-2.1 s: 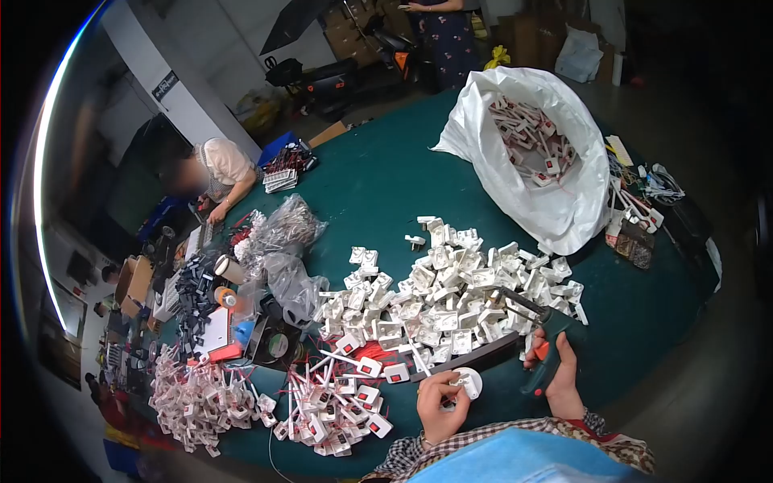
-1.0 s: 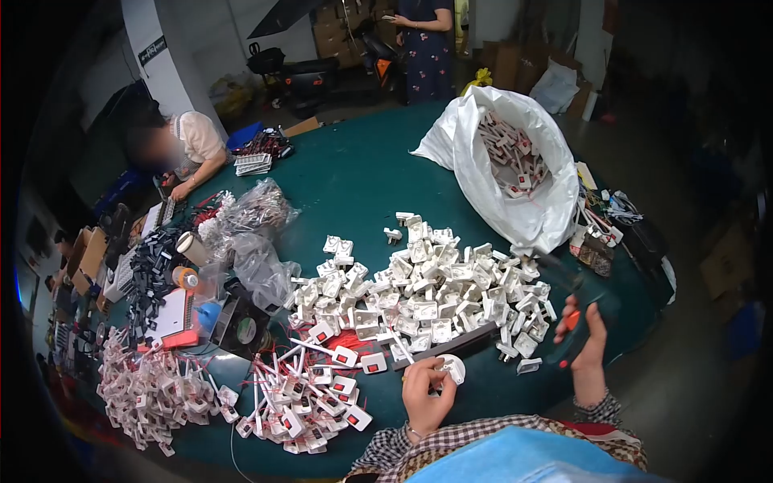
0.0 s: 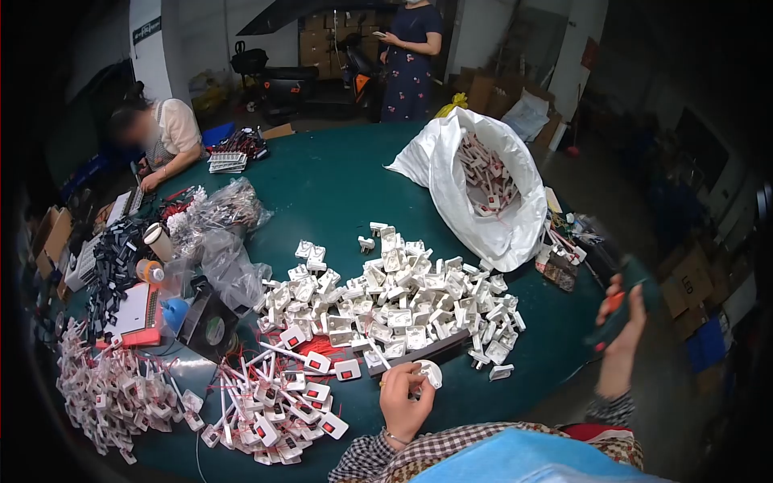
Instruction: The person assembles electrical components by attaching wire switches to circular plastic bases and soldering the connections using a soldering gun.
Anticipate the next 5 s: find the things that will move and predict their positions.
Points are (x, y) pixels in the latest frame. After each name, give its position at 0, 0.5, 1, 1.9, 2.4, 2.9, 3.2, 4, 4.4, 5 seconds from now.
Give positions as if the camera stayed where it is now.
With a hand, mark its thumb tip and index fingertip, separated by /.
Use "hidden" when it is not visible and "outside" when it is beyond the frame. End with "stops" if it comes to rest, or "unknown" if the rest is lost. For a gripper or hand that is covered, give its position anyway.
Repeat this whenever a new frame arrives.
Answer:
green soldering gun: (630, 284) (564, 297) (561, 299) (556, 319) (537, 363) (531, 361) (524, 349) (528, 355) (544, 345) (585, 366)
white switch with stem and red wires: (385, 362) (385, 360) (385, 359) (387, 358) (413, 389) (389, 361) (387, 358) (392, 359) stops
right hand: (639, 284)/(617, 277) (569, 299)/(544, 297) (566, 301)/(541, 299) (570, 328)/(539, 321) (542, 377)/(519, 367) (533, 376)/(512, 367) (521, 358)/(504, 352) (524, 368)/(507, 365) (542, 356)/(525, 347) (583, 377)/(569, 359)

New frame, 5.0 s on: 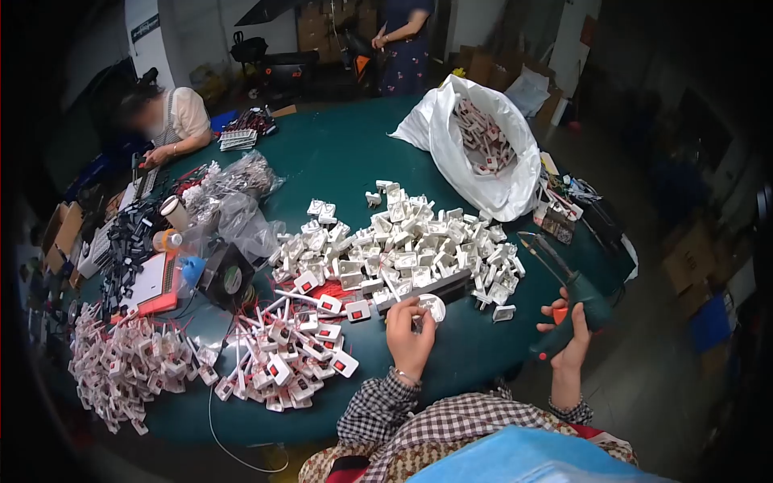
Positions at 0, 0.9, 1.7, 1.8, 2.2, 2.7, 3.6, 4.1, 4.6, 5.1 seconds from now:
green soldering gun: (581, 295) (567, 304) (546, 307) (541, 302) (526, 304) (517, 317) (506, 324) (504, 325) (504, 326) (510, 328)
white switch with stem and red wires: (397, 297) hidden (416, 324) stops
right hand: (580, 304)/(565, 290) (566, 311)/(546, 301) (550, 315)/(529, 306) (543, 311)/(523, 303) (524, 316)/(509, 308) (511, 331)/(503, 322) (497, 340)/(491, 337) (492, 341)/(491, 342) (491, 341)/(491, 344) (492, 346)/(496, 336)

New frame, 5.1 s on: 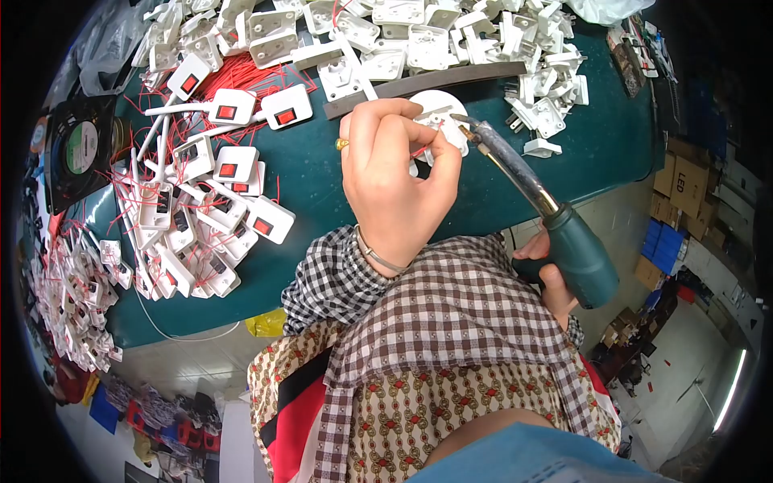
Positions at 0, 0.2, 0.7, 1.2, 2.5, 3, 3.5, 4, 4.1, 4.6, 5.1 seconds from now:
green soldering gun: (572, 239) (569, 236) (567, 236) (568, 238) (573, 238) (615, 208) (630, 158) (636, 180) (635, 190) (620, 181) (618, 177)
white switch with stem and red wires: (417, 168) (417, 168) (417, 167) (417, 167) hidden (416, 167) (367, 91) (407, 171) (403, 169) (408, 170) (386, 153)
right hand: (540, 271)/(538, 218) (538, 269)/(538, 214) (534, 268)/(534, 216) (535, 268)/(542, 215) (543, 270)/(542, 216) (616, 238)/(582, 193) (636, 163)/(613, 142) (646, 194)/(616, 163) (646, 206)/(614, 173) (633, 209)/(589, 174) (630, 201)/(589, 172)

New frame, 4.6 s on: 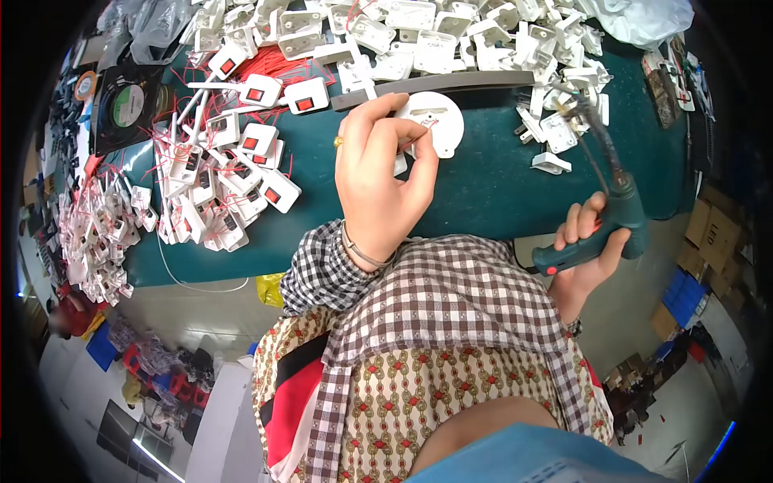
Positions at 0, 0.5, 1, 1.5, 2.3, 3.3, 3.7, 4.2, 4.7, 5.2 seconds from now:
green soldering gun: (623, 205) (623, 201) hidden hidden (629, 125) (645, 144) (654, 168) (651, 165) (659, 182) (662, 189)
white square plug base: (431, 132) (426, 132) (426, 132) (426, 132) (431, 136) (421, 138) (420, 131) (372, 127) (130, 257) (116, 209)
white switch with stem and red wires: (400, 162) (382, 145) (382, 145) (382, 145) (392, 155) (377, 150) (372, 147) (328, 147) (136, 273) hidden
left hand: (425, 138)/(415, 130) (451, 223)/(450, 185) unknown
right hand: (633, 238)/(591, 194) (632, 229)/(593, 192) (652, 208)/(621, 167) (648, 210)/(628, 180) (637, 146)/(621, 122) (660, 166)/(640, 137) (662, 191)/(644, 160) (659, 187)/(641, 159) (667, 201)/(652, 168) (669, 203)/(655, 177)

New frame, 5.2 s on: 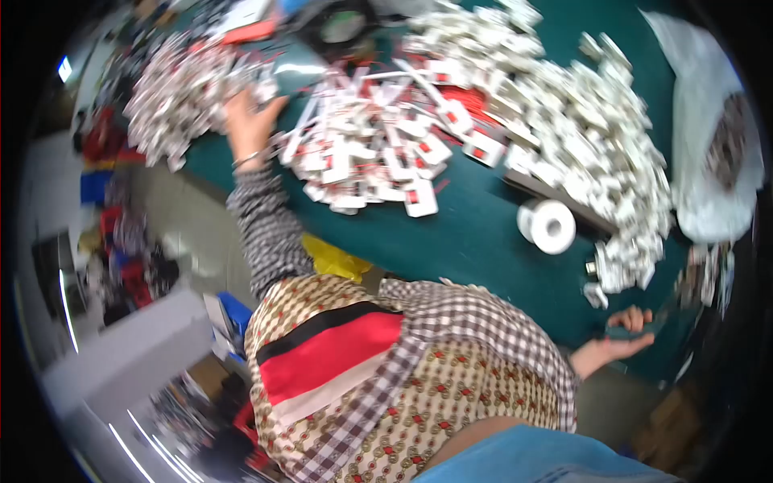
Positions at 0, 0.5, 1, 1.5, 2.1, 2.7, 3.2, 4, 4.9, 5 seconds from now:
green soldering gun: (650, 328) (654, 325) (653, 328) (654, 327) (650, 328) (650, 327) (650, 326) (647, 329) (659, 351) (661, 346)
left hand: (280, 97)/(251, 87) (564, 153)/(569, 131) (550, 106)/(541, 98) (559, 247)/(563, 202) (548, 246)/(560, 193) (553, 247)/(563, 190) (555, 249)/(572, 185) (553, 243)/(559, 174) (407, 150)/(392, 122) (423, 129)/(399, 100)

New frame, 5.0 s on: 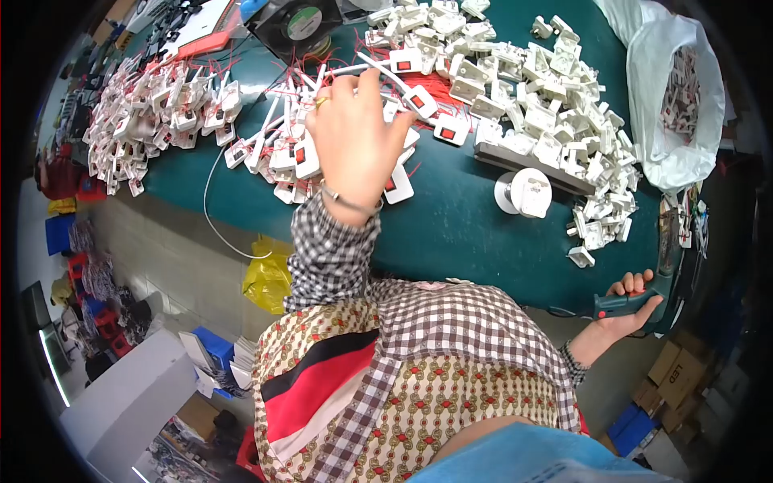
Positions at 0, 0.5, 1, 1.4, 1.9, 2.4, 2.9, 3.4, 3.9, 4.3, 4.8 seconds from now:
green soldering gun: (658, 291) (661, 284) (652, 278) (649, 294) (653, 298) (652, 293) (651, 291) (649, 288) (642, 283) (642, 278) (602, 223)
white switch with stem and red wires: (420, 101) (421, 98) (444, 103) (507, 165) (508, 189) (492, 188) (487, 187) (514, 177) (501, 189) (499, 201) (490, 200)
left hand: (404, 117)/(378, 90) (430, 114)/(409, 83) (458, 123)/(437, 73) (503, 180)/(515, 141) (520, 206)/(529, 181) (492, 181)/(484, 176) (507, 198)/(490, 158) (516, 181)/(528, 170) (505, 192)/(521, 169) (509, 167)/(505, 159) (515, 187)/(510, 182)
right hand: (659, 300)/(649, 271) (662, 291)/(650, 264) (656, 281)/(648, 256) (660, 295)/(648, 268) (657, 308)/(646, 279) (656, 306)/(644, 277) (656, 304)/(643, 275) (652, 306)/(637, 274) (646, 303)/(628, 270) (646, 301)/(627, 264) (611, 248)/(580, 215)

